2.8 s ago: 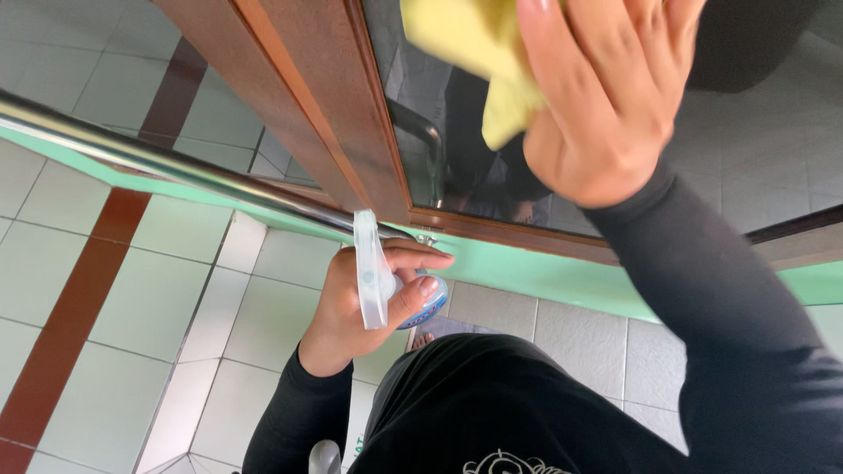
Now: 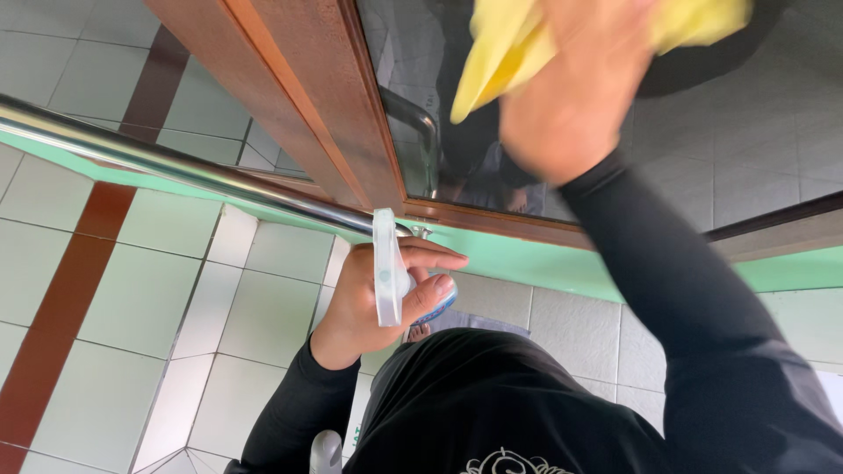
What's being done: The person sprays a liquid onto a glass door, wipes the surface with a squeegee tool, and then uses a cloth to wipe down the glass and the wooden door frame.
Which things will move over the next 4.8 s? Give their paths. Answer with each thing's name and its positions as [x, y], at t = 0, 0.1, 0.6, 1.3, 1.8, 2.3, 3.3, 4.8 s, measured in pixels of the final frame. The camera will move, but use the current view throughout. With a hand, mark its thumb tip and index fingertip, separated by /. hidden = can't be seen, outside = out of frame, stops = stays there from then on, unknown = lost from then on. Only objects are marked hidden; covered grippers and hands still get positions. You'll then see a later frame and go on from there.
spray bottle with white trigger head: [406, 282] [405, 278] [404, 278] [437, 276] [442, 274] [468, 268] [503, 250] [375, 285]
yellow cloth: [527, 42] [492, 101] [570, 192] [522, 186] [803, 213] [811, 105] hidden [453, 186]
left hand: [447, 285]/[458, 264] [449, 285]/[458, 263] [445, 280]/[452, 263] [478, 287]/[485, 273] [482, 284]/[489, 272] [506, 282]/[511, 272] [535, 265]/[542, 256] [415, 293]/[421, 278]
right hand: [540, 57]/outside [496, 133]/[469, 87] [559, 228]/[546, 206] [528, 199]/[500, 182] [732, 221]/[757, 211] [714, 126]/[735, 89] unknown

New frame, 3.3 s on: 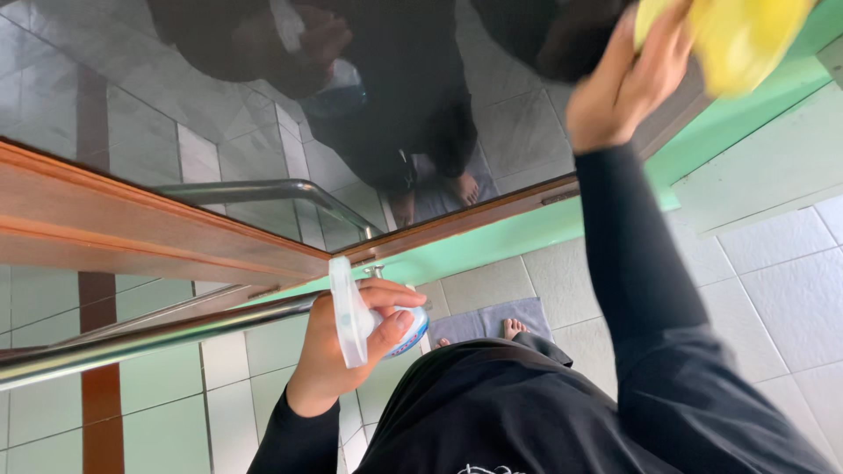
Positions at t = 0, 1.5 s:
spray bottle with white trigger head: [373, 320] [275, 411]
left hand: [407, 318]/[412, 304] [316, 398]/[316, 381]

